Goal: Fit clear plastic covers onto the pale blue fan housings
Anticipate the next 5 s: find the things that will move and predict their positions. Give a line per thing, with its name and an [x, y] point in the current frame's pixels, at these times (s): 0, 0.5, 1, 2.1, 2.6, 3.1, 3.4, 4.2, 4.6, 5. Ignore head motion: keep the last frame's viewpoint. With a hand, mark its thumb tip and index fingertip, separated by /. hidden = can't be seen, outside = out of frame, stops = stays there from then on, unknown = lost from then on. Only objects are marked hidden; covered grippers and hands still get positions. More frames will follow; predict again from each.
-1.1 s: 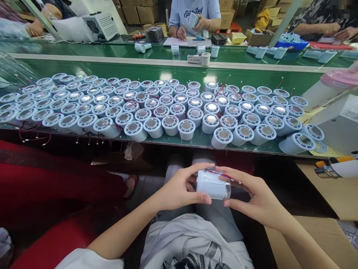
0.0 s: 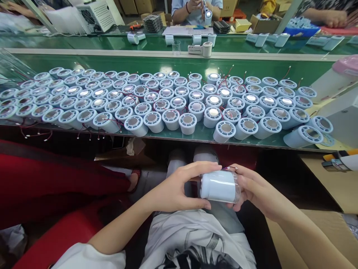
pale blue fan housing: [218, 186] [218, 190] [214, 188] hidden [193, 56] stops
pale blue fan housing: [188, 123] [188, 123] [188, 123] [188, 123] [188, 123] [193, 138] [199, 176] [204, 174] [210, 175] [212, 178]
clear plastic cover: hidden hidden hidden hidden hidden [265, 187] [221, 163] [221, 175] [215, 176] [216, 179]
left hand: [213, 211]/[221, 168] [212, 216]/[224, 174] [214, 206]/[217, 166] unknown
right hand: [233, 175]/[225, 176] [228, 169]/[222, 201] [233, 196]/[224, 188] outside unknown

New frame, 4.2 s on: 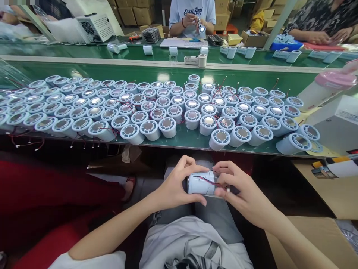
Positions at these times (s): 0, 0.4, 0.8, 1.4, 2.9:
pale blue fan housing: [201, 183] [206, 184] [208, 188] [287, 172] [263, 201]
clear plastic cover: [218, 185] [211, 185] [213, 189] [290, 182] [260, 204]
left hand: [209, 207]/[209, 171] [210, 204]/[214, 171] [208, 213]/[214, 170] [304, 172]/[292, 164] [247, 229]/[265, 186]
right hand: [213, 189]/[218, 195] [224, 181]/[221, 184] [222, 205]/[219, 182] [281, 185]/[290, 180] [285, 201]/[263, 194]

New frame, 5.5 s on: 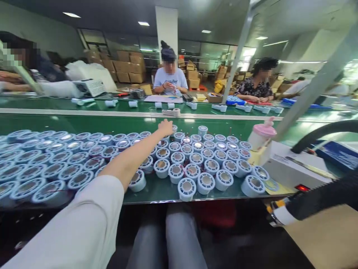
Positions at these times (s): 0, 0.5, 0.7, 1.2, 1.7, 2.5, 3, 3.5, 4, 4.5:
pale blue fan housing: [172, 130] [207, 132] stops
pale blue fan housing: [187, 189] [190, 192] [185, 209] outside [193, 264] outside outside outside outside outside
clear plastic cover: hidden hidden hidden [216, 263] [217, 268] outside outside outside outside outside
left hand: [182, 130]/[178, 125] [200, 201]/[189, 186] [188, 211]/[186, 200] [202, 248]/[203, 268] outside/[208, 249] outside/[207, 239] outside/[209, 249] outside/[211, 254] outside/[212, 260] outside/[210, 243]

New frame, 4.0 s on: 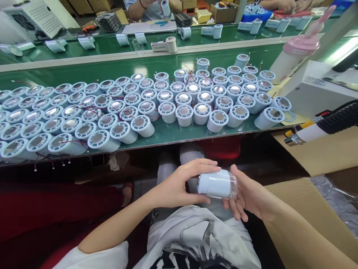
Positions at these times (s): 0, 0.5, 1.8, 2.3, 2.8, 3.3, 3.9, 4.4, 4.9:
pale blue fan housing: [215, 184] [216, 182] [182, 55] stops
pale blue fan housing: [184, 114] [184, 114] [184, 114] [181, 115] [184, 161] [198, 171] [205, 173] [209, 172] [211, 176]
clear plastic cover: hidden hidden hidden hidden [233, 212] [217, 170] [211, 175] [213, 173] [215, 177]
left hand: [211, 207]/[222, 171] [215, 202]/[218, 162] unknown
right hand: [226, 164]/[221, 199] [227, 196]/[222, 172] unknown

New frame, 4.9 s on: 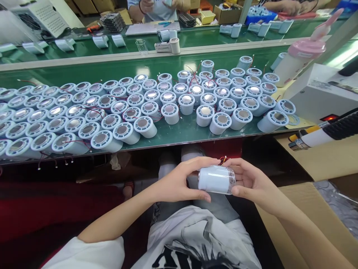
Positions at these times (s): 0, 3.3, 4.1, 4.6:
pale blue fan housing: [170, 113] [221, 170] [220, 172] [228, 176]
left hand: [213, 206]/[221, 162] [226, 155]/[227, 167] [224, 192]/[229, 161] [229, 192]/[231, 158]

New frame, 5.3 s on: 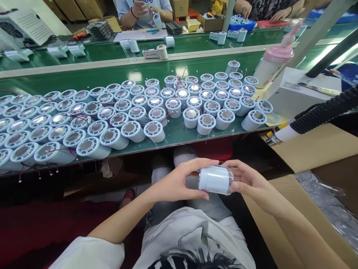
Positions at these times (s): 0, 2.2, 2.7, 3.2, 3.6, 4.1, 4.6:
pale blue fan housing: [214, 180] hidden [160, 59] stops
pale blue fan housing: [154, 131] [154, 131] [154, 131] [170, 146] [195, 175] [205, 174] [211, 172]
clear plastic cover: hidden hidden hidden [254, 170] [216, 167] [210, 174] [215, 173]
right hand: [228, 183]/[221, 169] [318, 157]/[310, 160] unknown

